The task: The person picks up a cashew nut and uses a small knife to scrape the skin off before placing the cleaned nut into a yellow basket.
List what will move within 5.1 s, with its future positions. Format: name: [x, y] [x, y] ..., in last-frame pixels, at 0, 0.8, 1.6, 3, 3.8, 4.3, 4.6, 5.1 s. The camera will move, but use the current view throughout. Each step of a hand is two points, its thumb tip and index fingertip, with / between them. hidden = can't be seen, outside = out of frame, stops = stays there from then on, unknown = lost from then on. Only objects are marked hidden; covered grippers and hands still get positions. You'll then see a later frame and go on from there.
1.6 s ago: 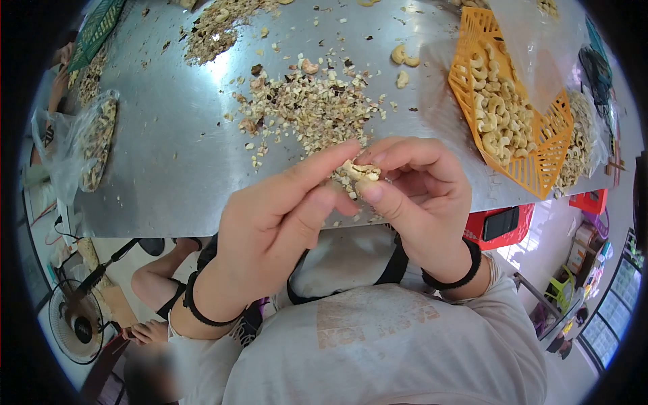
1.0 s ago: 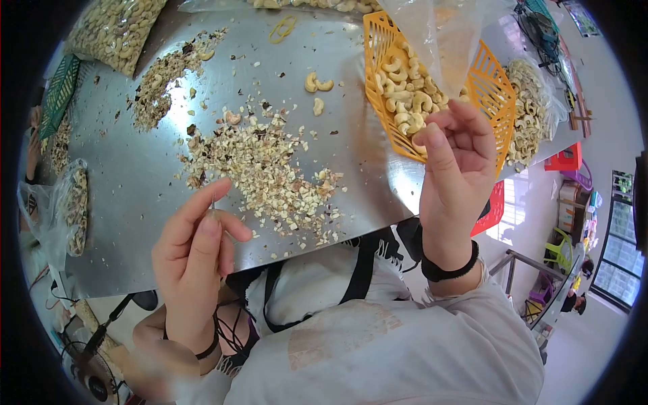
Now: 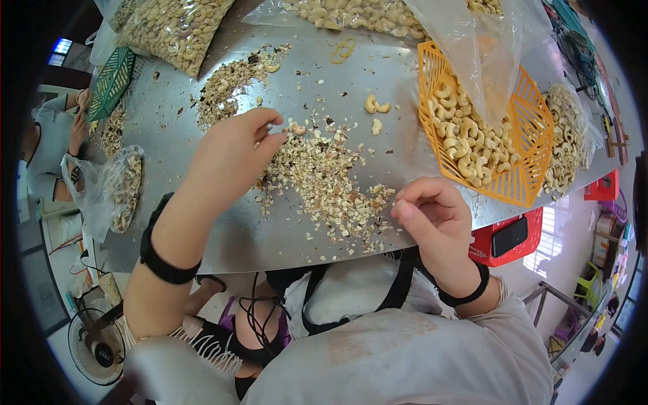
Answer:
small wooden-handled knife: [264, 187] [299, 188] [340, 219] [336, 223] [339, 225] [335, 221] stops
cashew nut with pinkish skin: [297, 129] hidden [365, 211] [355, 214] [352, 208] stops
left hand: [279, 138]/[274, 123] [319, 201]/[314, 195] [335, 226]/[343, 186] [335, 234]/[341, 188] [332, 226]/[338, 189] [330, 231]/[337, 194] [332, 231]/[336, 189] [332, 233]/[334, 187]
right hand: [401, 211]/[403, 198] [358, 216]/[355, 201] [366, 225]/[359, 202] [351, 228]/[344, 201] [349, 217]/[341, 195] [353, 212]/[336, 196] [350, 218]/[342, 200] [348, 221]/[342, 199]

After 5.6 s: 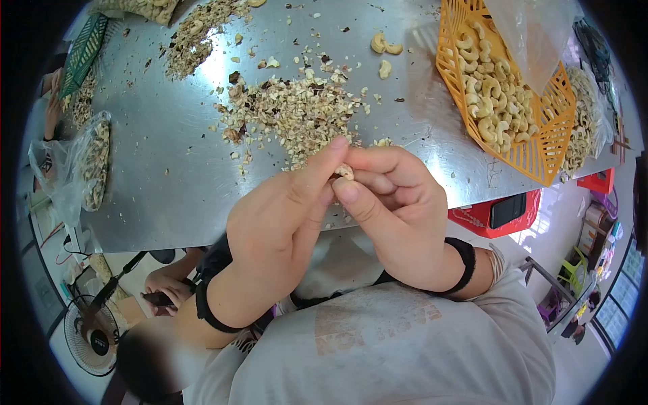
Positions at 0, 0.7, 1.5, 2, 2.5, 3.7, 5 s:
small wooden-handled knife: [333, 177] [313, 186] [319, 191] [315, 194] [311, 195] hidden [319, 194]
left hand: [322, 188]/[341, 140] [314, 197]/[318, 139] [322, 206]/[331, 149] [317, 205]/[321, 144] [315, 206]/[322, 147] [318, 196]/[333, 151] [317, 206]/[331, 152]
right hand: [348, 191]/[343, 158] [356, 182]/[350, 146] [359, 180]/[348, 154] [358, 185]/[347, 160] [359, 187]/[345, 166] [346, 188]/[346, 148] [354, 197]/[343, 166]

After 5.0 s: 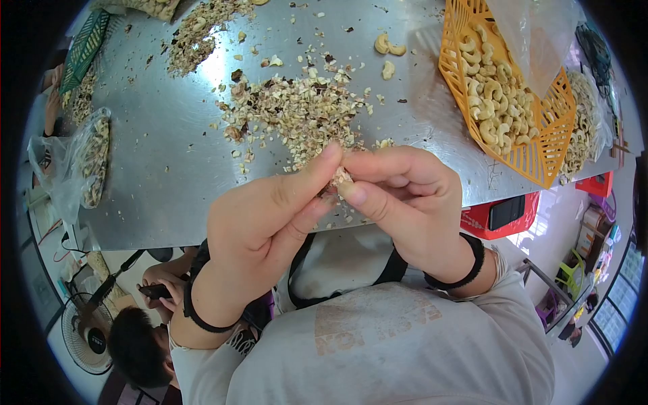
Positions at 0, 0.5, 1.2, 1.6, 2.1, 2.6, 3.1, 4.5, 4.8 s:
small wooden-handled knife: [323, 193] [309, 198] [314, 190] [316, 199] [324, 191] [324, 198] [318, 200] [319, 201] [325, 201]
left hand: [320, 206]/[336, 152] [316, 211]/[321, 152] [312, 202]/[327, 154] [321, 210]/[327, 150] [319, 206]/[333, 155] [320, 211]/[334, 161] [320, 211]/[337, 161] [320, 209]/[329, 151] [324, 212]/[336, 154]
right hand: [358, 197]/[347, 165] [362, 194]/[351, 166] [354, 191]/[344, 170] [359, 185]/[342, 171] [359, 188]/[346, 173] [360, 187]/[357, 171] [364, 186]/[361, 169] stops

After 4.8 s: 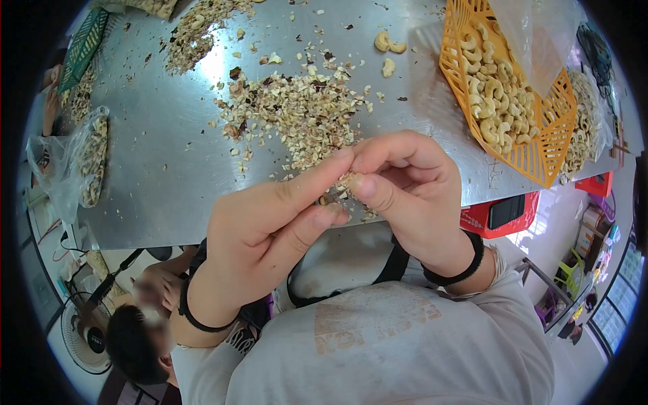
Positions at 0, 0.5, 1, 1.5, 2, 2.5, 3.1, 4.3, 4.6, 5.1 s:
small wooden-handled knife: [324, 199] [331, 194] hidden hidden hidden hidden [291, 179] [322, 198] [324, 199] hidden
cashew nut with pinkish skin: [346, 181] [347, 181] [347, 170] [341, 172] [338, 169] [347, 168] [343, 169] [343, 178] [343, 181] [334, 197]
left hand: [323, 211]/[336, 152] [325, 212]/[340, 160] [325, 202]/[337, 151] [315, 196]/[331, 151] [318, 198]/[326, 144] [320, 203]/[334, 152] [292, 187]/[303, 136] [320, 211]/[334, 151] [322, 215]/[336, 151] [301, 217]/[330, 176]
right hand: [362, 182]/[360, 163] [356, 188]/[360, 165] [348, 186]/[356, 162] [354, 187]/[355, 164] [344, 186]/[345, 166] [348, 182]/[349, 169] [353, 180]/[339, 165] [364, 165]/[345, 171] [362, 167]/[341, 177] [353, 182]/[340, 198]

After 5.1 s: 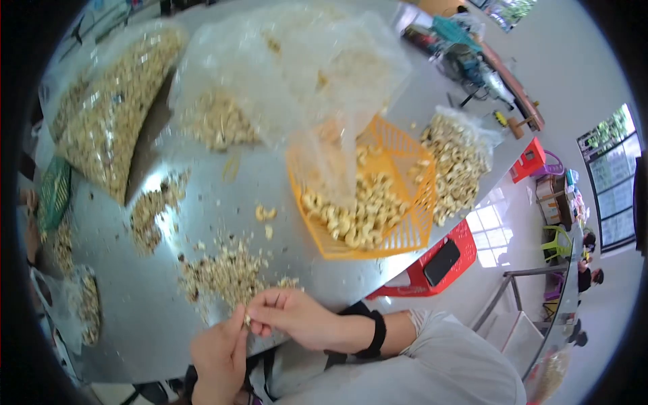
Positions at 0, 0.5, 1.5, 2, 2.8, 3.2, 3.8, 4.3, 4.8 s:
small wooden-handled knife: hidden hidden hidden hidden [262, 317] [247, 308] [254, 308] stops
cashew nut with pinkish skin: [247, 320] [248, 333] [271, 368] [292, 366] [269, 322] [268, 302] [262, 297] [264, 299] [266, 305]
left hand: [239, 334]/[241, 311] [239, 344]/[239, 318] [263, 375]/[263, 353] [286, 377]/[287, 351] [259, 328]/[266, 306] [254, 315]/[256, 290] [259, 315]/[255, 286] [260, 317]/[257, 286] [259, 320]/[259, 292]
right hand: [252, 311]/[252, 320] [255, 322]/[254, 332] [280, 364]/[275, 370] [302, 360]/[295, 365] [278, 314]/[271, 323] [279, 298]/[269, 302] [273, 298]/[265, 290] [275, 305]/[270, 292] [275, 309]/[270, 297]

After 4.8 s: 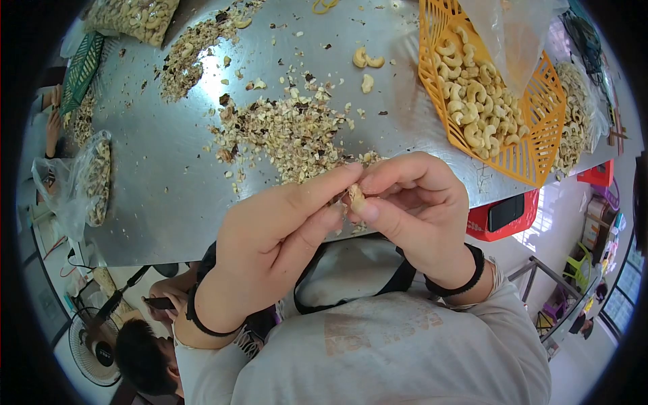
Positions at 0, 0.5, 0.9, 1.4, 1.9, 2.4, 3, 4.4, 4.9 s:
small wooden-handled knife: [337, 201] [336, 212] [339, 210] [341, 222] [338, 226] [349, 218] hidden hidden hidden
cashew nut with pinkish skin: [355, 196] [358, 196] [360, 203] [361, 214] [362, 214] [362, 214] [365, 208] hidden hidden
left hand: [331, 219]/[348, 169] [334, 224]/[347, 167] [336, 229]/[354, 179] [342, 244]/[355, 187] [335, 235]/[352, 180] [336, 232]/[360, 184] [332, 223]/[348, 180] [165, 138]/[182, 113] [187, 68]/[185, 56]
right hand: [370, 207]/[369, 183] [375, 213]/[371, 189] [375, 218]/[375, 193] [377, 227]/[375, 207] unknown

